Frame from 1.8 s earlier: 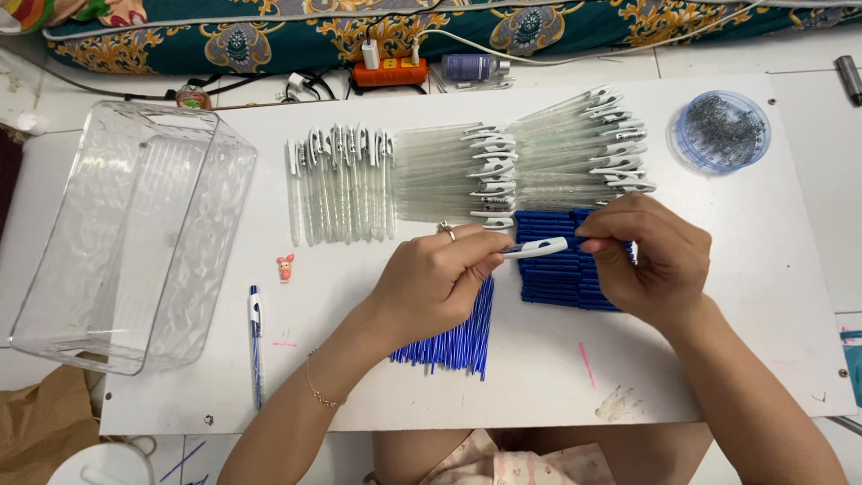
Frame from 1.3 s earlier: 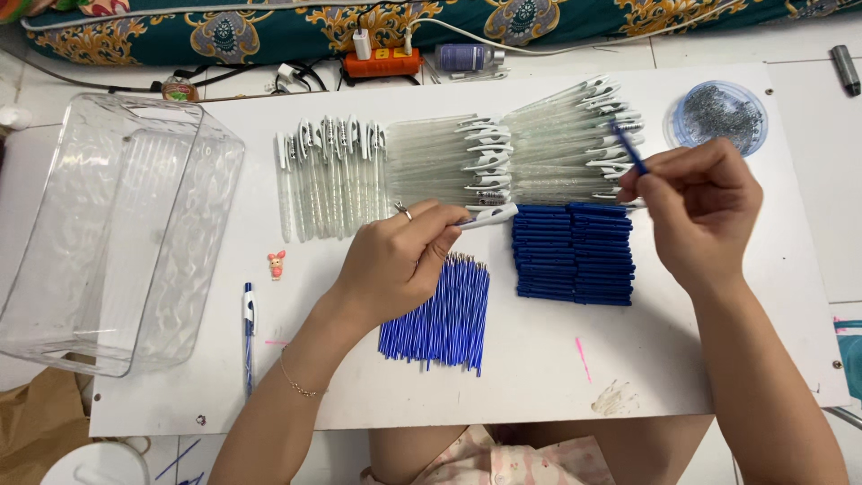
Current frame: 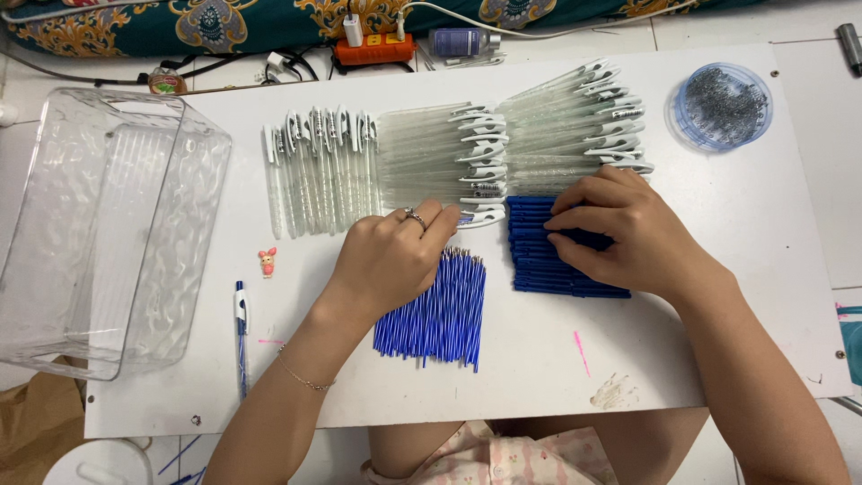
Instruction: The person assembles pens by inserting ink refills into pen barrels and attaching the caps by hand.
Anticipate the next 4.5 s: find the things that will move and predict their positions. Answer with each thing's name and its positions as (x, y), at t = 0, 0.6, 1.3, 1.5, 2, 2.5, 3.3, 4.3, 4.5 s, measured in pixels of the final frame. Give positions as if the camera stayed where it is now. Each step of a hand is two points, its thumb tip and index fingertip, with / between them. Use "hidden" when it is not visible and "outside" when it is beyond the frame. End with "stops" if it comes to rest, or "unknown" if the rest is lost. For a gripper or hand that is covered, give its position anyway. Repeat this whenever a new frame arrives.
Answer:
clear pen barrel with white clip: (442, 221) (464, 233) (437, 225) (463, 238) (463, 233) (471, 237) (405, 212) (280, 173) (261, 163)
blue striped ink refill: hidden (495, 248) (566, 198) (599, 194) (647, 170) (630, 179) (465, 319) hidden hidden
left hand: (438, 217)/(441, 224) (476, 225)/(476, 231) (446, 225)/(450, 219) (483, 244)/(457, 255) (483, 238)/(467, 252) (494, 243)/(472, 259) (450, 205)/(460, 206) (292, 134)/(288, 118) (258, 138)/(255, 133)
right hand: (549, 236)/(549, 232) (520, 262)/(504, 231) (616, 186)/(615, 181) (641, 183)/(644, 180) (703, 152)/(695, 156) (688, 161)/(683, 164) (468, 349)/(440, 354) (697, 125)/(701, 99) (720, 103)/(723, 75)

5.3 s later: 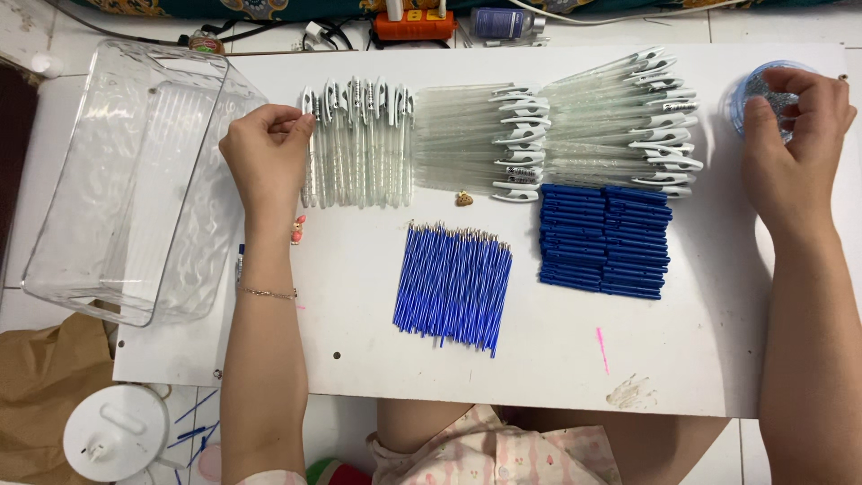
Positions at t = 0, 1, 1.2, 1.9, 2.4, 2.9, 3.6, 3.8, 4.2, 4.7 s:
clear pen barrel with white clip: hidden (429, 265) (515, 240) (508, 310) (501, 284) (490, 275) (496, 277) (483, 254) (471, 242) (457, 233)
blue pen plunger cap: (241, 249) hidden hidden (583, 287) (569, 259) (558, 247) (582, 242) (595, 206) (610, 209) (589, 225)
blue striped ink refill: hidden hidden hidden hidden hidden hidden hidden (548, 221) (526, 216) (508, 220)
left hand: (310, 117)/(305, 120) (424, 295)/(455, 247) (533, 237)/(576, 218) (538, 292)/(561, 324) (525, 267)/(559, 258) (515, 258)/(548, 251) (519, 262)/(552, 255) (499, 226)/(536, 213) (490, 235)/(521, 217) (500, 225)/(504, 226)
right hand: (759, 108)/(765, 80) (589, 236)/(579, 213) (603, 227)/(597, 220) (590, 290)/(587, 298) (582, 255)/(568, 247) (565, 261)/(561, 238) (614, 241)/(591, 230) (627, 212)/(624, 206) (626, 212)/(629, 208) (583, 229)/(584, 226)

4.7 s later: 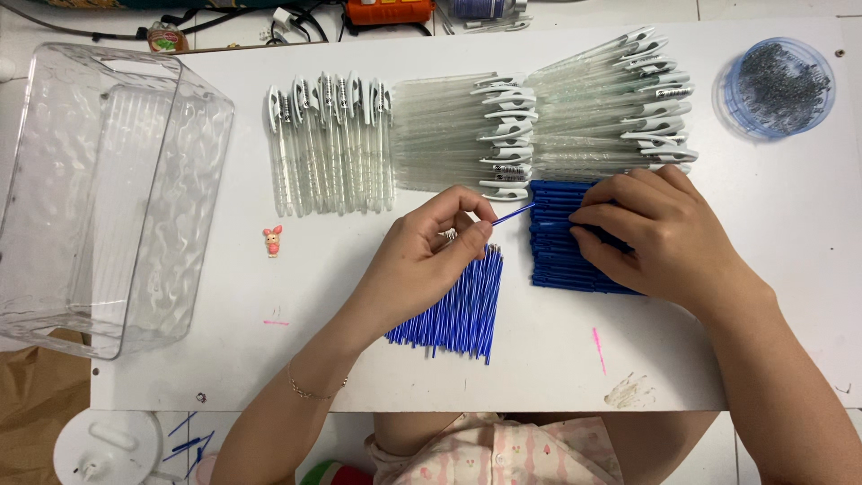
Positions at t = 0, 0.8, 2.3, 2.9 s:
clear pen barrel with white clip: (442, 242) (434, 238) (421, 238) (262, 170)
blue striped ink refill: (496, 221) (735, 186) hidden hidden
left hand: (488, 228)/(492, 228) (481, 227)/(489, 224) (530, 268)/(514, 271) (269, 121)/(255, 132)
right hand: (574, 224)/(576, 221) (757, 182)/(763, 187) (544, 248)/(515, 264) (731, 108)/(746, 64)

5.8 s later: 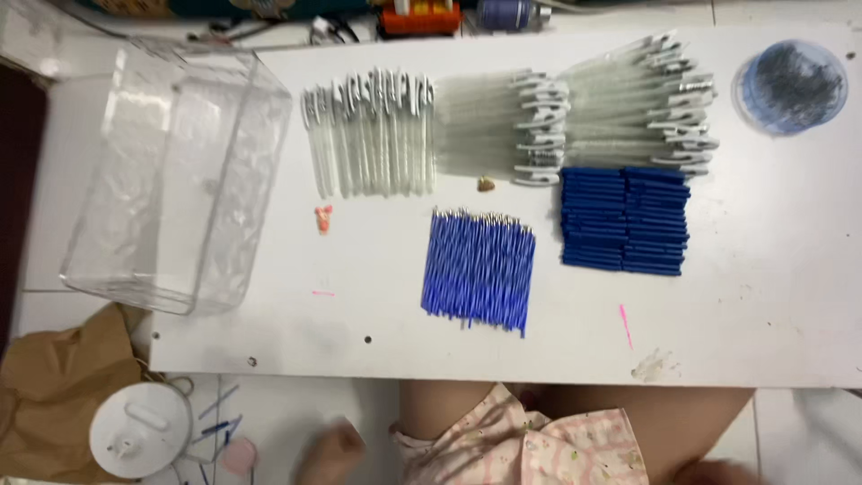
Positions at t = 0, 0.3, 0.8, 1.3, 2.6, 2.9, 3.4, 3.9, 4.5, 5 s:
round blue dish of springs: (789, 88) (789, 88) (789, 88) (789, 88) (789, 88) (789, 88) (789, 88) (789, 88) (779, 142) (773, 140)
white table: (520, 209) (520, 209) (523, 256) (526, 253) (517, 251) stops
left hand: (337, 416)/(336, 422) (157, 379)/(142, 378) (171, 367)/(169, 348) (175, 374)/(175, 364) (363, 151)/(376, 136) (353, 159)/(354, 135) (255, 192)/(260, 178) (261, 180)/(262, 165) (405, 161)/(406, 146) (413, 167)/(414, 165)
right hand: (790, 438)/(770, 402) (722, 421)/(655, 409) (793, 384)/(773, 380) (796, 388)/(776, 372) (669, 172)/(677, 179) (653, 173)/(655, 180) (643, 170)/(645, 180) (628, 172)/(626, 181) (772, 146)/(790, 112) (713, 142)/(717, 133)

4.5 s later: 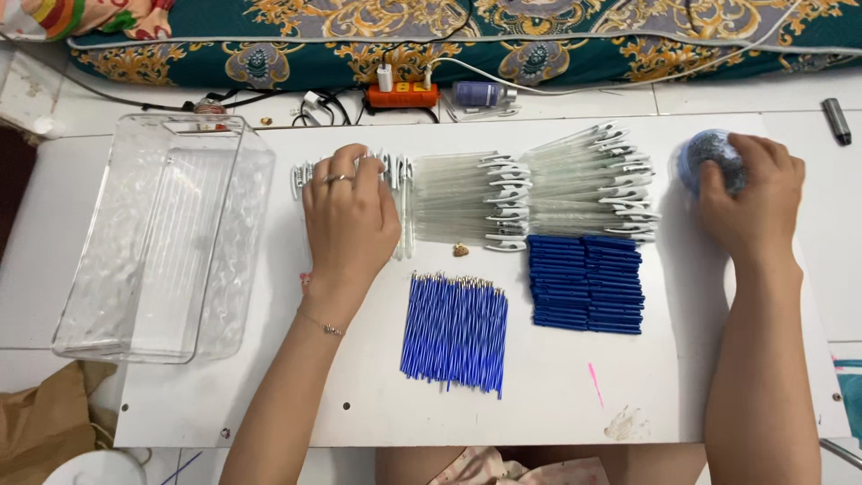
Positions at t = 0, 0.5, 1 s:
left hand: (377, 188)/(378, 173) (384, 193)/(386, 191) (389, 194)/(388, 194)
right hand: (715, 167)/(728, 137) (663, 165)/(667, 157) (732, 159)/(734, 159)

